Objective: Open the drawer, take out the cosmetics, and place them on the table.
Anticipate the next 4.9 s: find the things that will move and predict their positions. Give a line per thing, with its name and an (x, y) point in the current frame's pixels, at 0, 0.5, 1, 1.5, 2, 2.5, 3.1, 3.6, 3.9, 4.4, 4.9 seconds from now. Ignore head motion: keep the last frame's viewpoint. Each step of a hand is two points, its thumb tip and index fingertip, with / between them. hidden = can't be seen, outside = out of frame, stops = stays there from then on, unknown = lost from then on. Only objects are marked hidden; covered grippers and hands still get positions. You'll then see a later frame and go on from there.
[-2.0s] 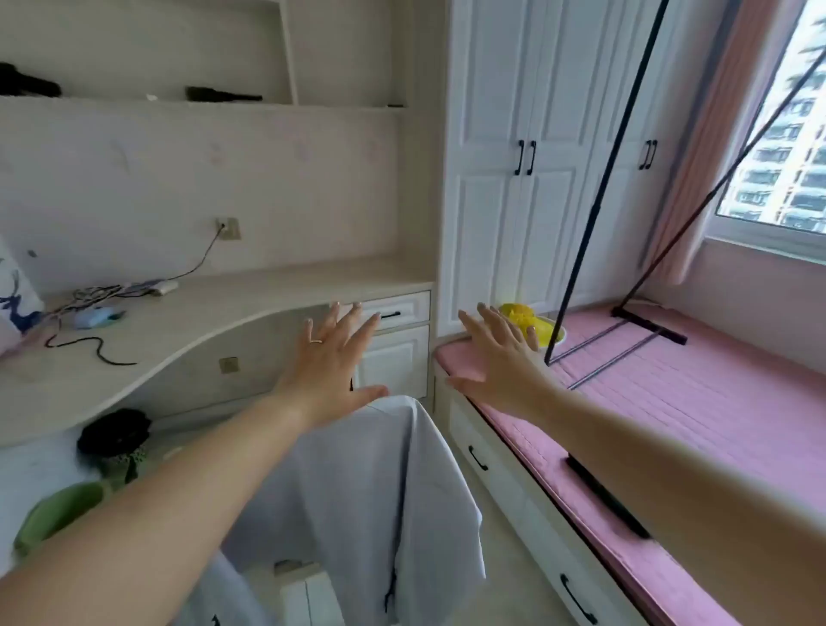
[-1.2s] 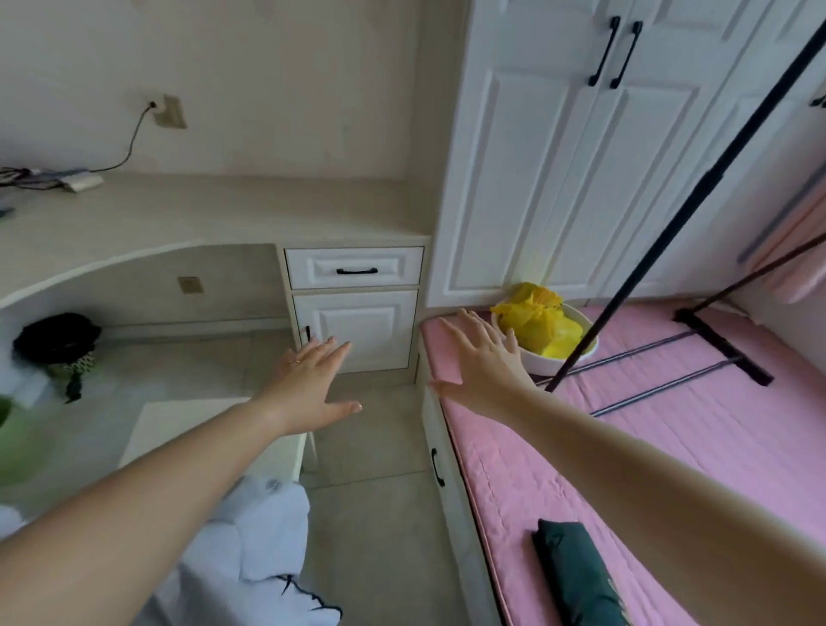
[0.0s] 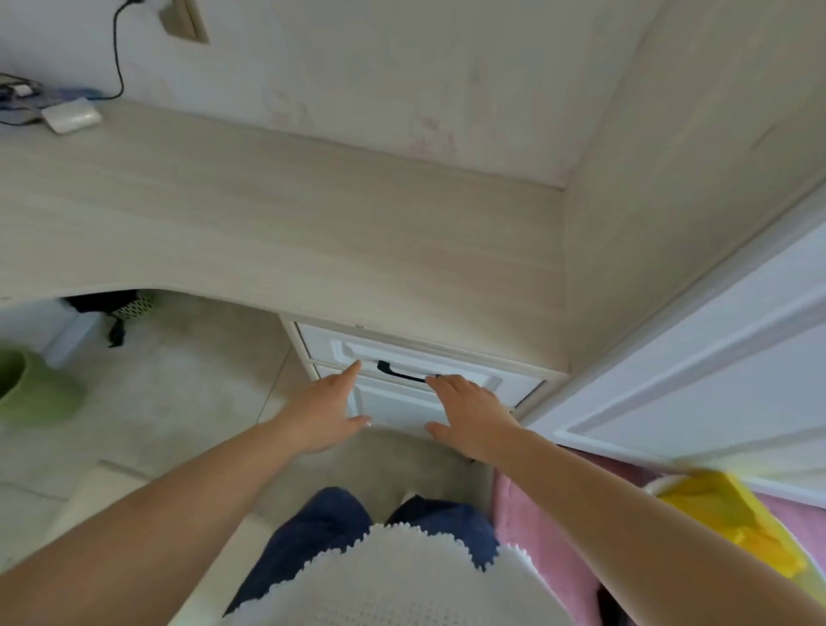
white drawer with black handle: (410, 370) (410, 370) (410, 370) (412, 369) (405, 387) (395, 442) (390, 461) (376, 455) (374, 462) (371, 481) (374, 485)
small coral pink cosmetic bottle: hidden hidden hidden hidden hidden (273, 436) (273, 436) (273, 436) (273, 436) (273, 436) (314, 426)
left hand: (373, 416)/(359, 354) (384, 388)/(395, 352) (375, 401)/(399, 370) (387, 408)/(403, 375) (375, 446)/(394, 411) (345, 527)/(369, 485) (323, 565)/(353, 531) (305, 479)/(333, 445) (298, 489)/(309, 465) (282, 530)/(304, 504) (311, 485)/(326, 467)
right hand: (425, 419)/(428, 370) (413, 394)/(425, 365) (405, 403)/(419, 374) (412, 398)/(421, 377) (401, 441)/(412, 415) (386, 515)/(395, 489) (369, 542)/(379, 520) (330, 492)/(367, 463) (323, 501)/(361, 479) (315, 531)/(350, 514) (327, 513)/(365, 487)

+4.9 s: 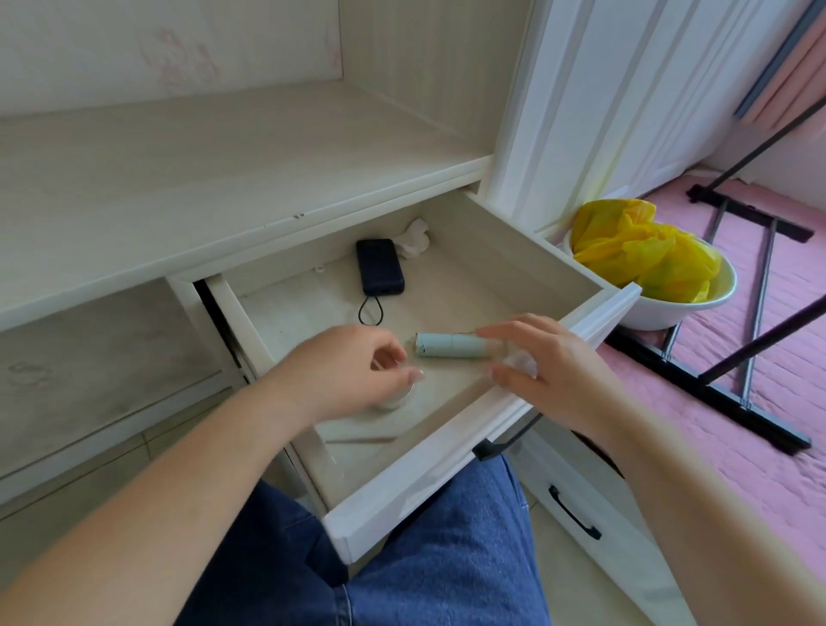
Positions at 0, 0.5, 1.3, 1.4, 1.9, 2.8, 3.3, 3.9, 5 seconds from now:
small coral pink cosmetic bottle: (357, 337) (364, 341) (376, 319) (365, 301) (181, 197) outside outside hidden hidden
tall light blue cosmetic bottle: (458, 346) (450, 341) (441, 332) (432, 313) (255, 183) outside outside outside outside
thin gold makeup brush: (438, 317) (438, 317) (438, 317) (438, 317) (438, 317) hidden hidden hidden (462, 346)
left hand: (426, 372)/(412, 360) (368, 345)/(361, 327) (365, 335)/(370, 336) (370, 313)/(366, 317) (209, 218)/(205, 194) outside outside outside (375, 420)/(396, 363)
right hand: (479, 360)/(472, 326) (463, 341)/(448, 315) (449, 341)/(445, 319) (434, 331)/(438, 306) (253, 196)/(253, 171) outside outside outside (461, 356)/(448, 334)

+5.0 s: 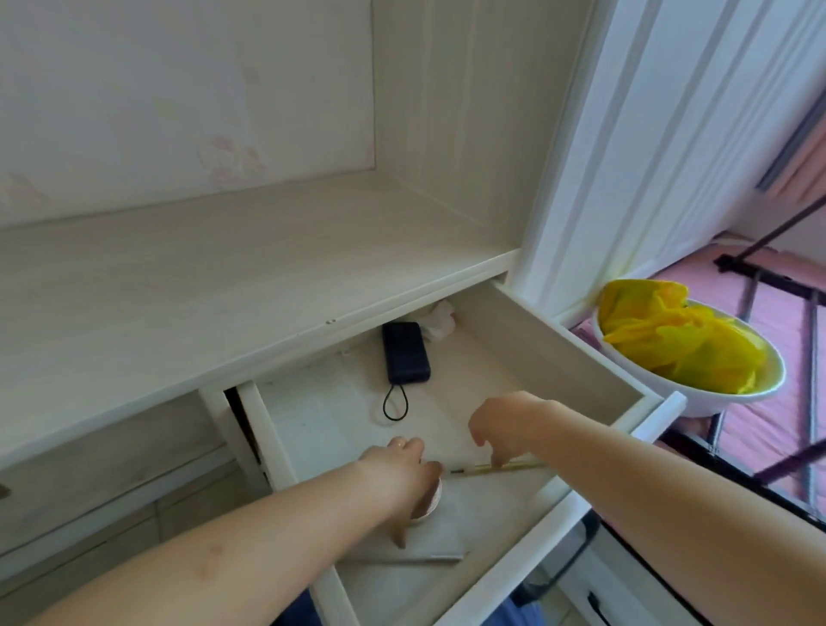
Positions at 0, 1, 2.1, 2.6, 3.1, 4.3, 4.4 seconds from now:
round white compact: (421, 497) (412, 454) outside (10, 274) (10, 272) outside outside
thin gold makeup brush: (497, 467) (467, 441) (131, 292) (84, 273) (104, 281) (77, 270) (77, 270)
left hand: (400, 541)/(423, 470) (420, 490)/(426, 431) (29, 317)/(16, 303) (36, 282)/(14, 273) (33, 277)/(12, 273) (334, 321)/(333, 303) (376, 359)/(369, 344)
right hand: (492, 465)/(478, 436) (467, 444)/(467, 435) (101, 277)/(98, 276) (40, 255)/(56, 250) (66, 264)/(76, 255) (348, 321)/(346, 309) (380, 362)/(374, 350)

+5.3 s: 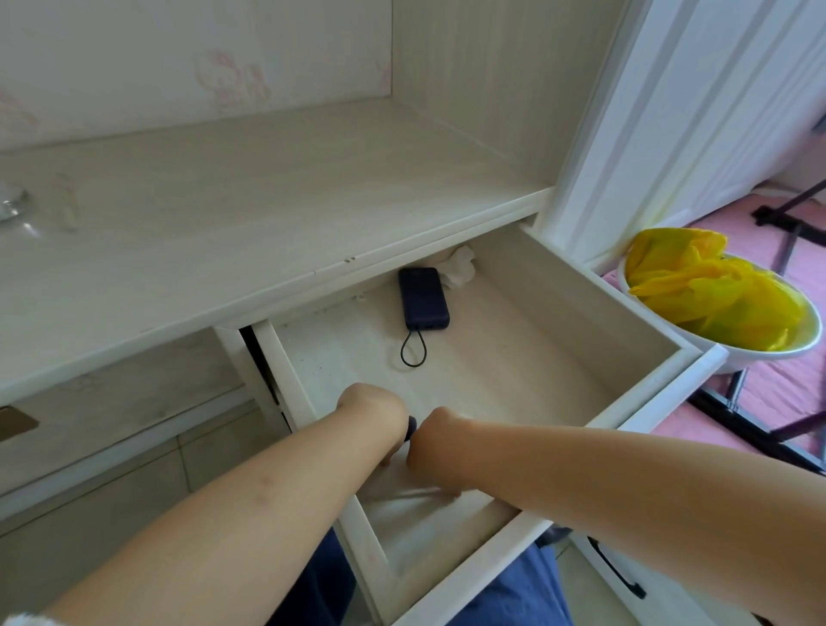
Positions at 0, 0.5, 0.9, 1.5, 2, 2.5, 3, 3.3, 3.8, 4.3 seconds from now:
black powder brush: (405, 432) (404, 413) (381, 280) (134, 177) stops
thin pale pink makeup brush: (410, 492) (435, 411) (451, 326) (221, 198) (181, 175) (190, 184) (189, 183) (179, 175) stops
left hand: (384, 451)/(395, 433) (398, 410)/(393, 409) (396, 286)/(383, 290) (159, 180)/(153, 194) (139, 180)/(145, 195) (139, 181)/(130, 188) (148, 167)/(127, 190) (139, 144)/(121, 143) (333, 267)/(325, 255) (531, 499)/(517, 438)
right hand: (437, 475)/(445, 465) (465, 393)/(449, 393) (469, 291)/(424, 299) (217, 171)/(200, 169) (169, 168)/(160, 158) (179, 169)/(178, 166) (172, 159)/(177, 160) (198, 151)/(197, 154) (364, 210)/(357, 201) (539, 465)/(516, 433)

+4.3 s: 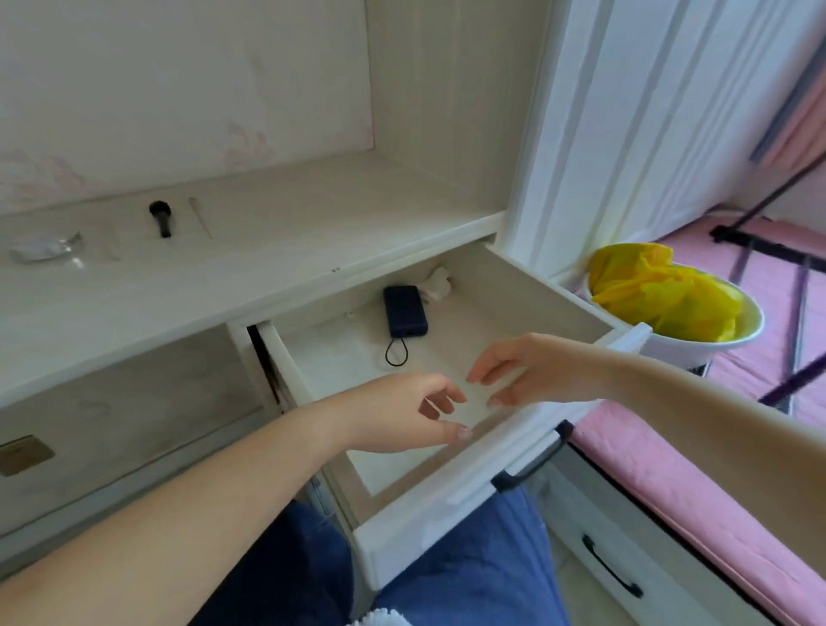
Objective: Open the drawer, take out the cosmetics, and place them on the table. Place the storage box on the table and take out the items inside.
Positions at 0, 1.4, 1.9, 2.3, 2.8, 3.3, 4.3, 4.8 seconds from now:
white drawer with black handle: (458, 419) (430, 373) (407, 345) (392, 326) stops
left hand: (475, 428)/(470, 394) (420, 381)/(409, 307) (375, 335)/(338, 246) (350, 311)/(318, 226) (332, 301)/(318, 237) (349, 295)/(326, 239) (210, 27)/(199, 14) outside
right hand: (487, 411)/(466, 386) (437, 367)/(411, 316) (393, 326)/(367, 252) (373, 301)/(348, 235) (372, 304)/(358, 249) (354, 290)/(352, 246) (256, 51)/(241, 11) outside

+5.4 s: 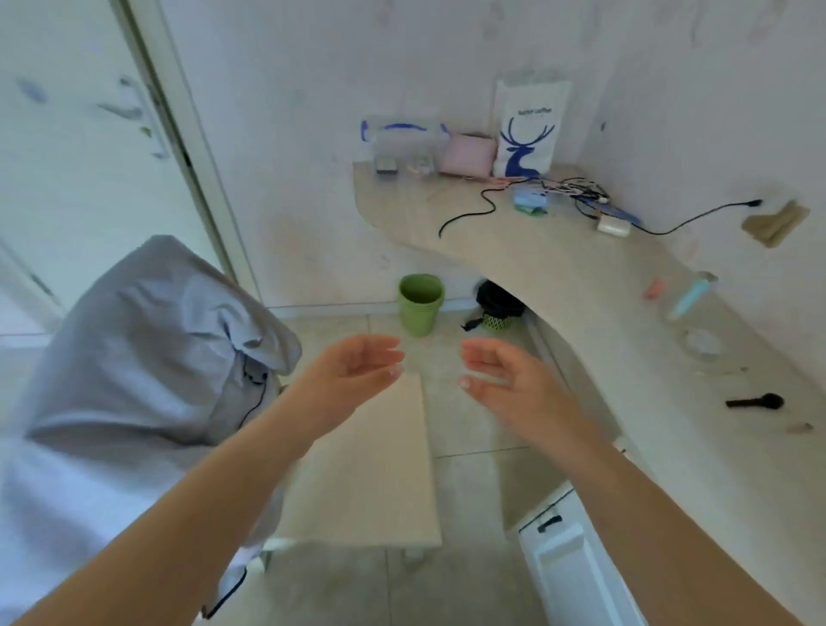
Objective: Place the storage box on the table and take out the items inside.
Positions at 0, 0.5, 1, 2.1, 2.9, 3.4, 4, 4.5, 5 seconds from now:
left hand: (395, 372)/(401, 347) outside outside (19, 152)/(34, 147) (222, 103)/(235, 101) (324, 104)/(330, 106) (354, 108)/(356, 106) (360, 125)/(355, 127) (360, 128)/(361, 135)
right hand: (455, 377)/(457, 342) outside outside (56, 163)/(57, 144) (239, 116)/(245, 103) (341, 110)/(350, 103) (385, 104)/(395, 100) (417, 128)/(429, 122) (424, 128)/(440, 131)

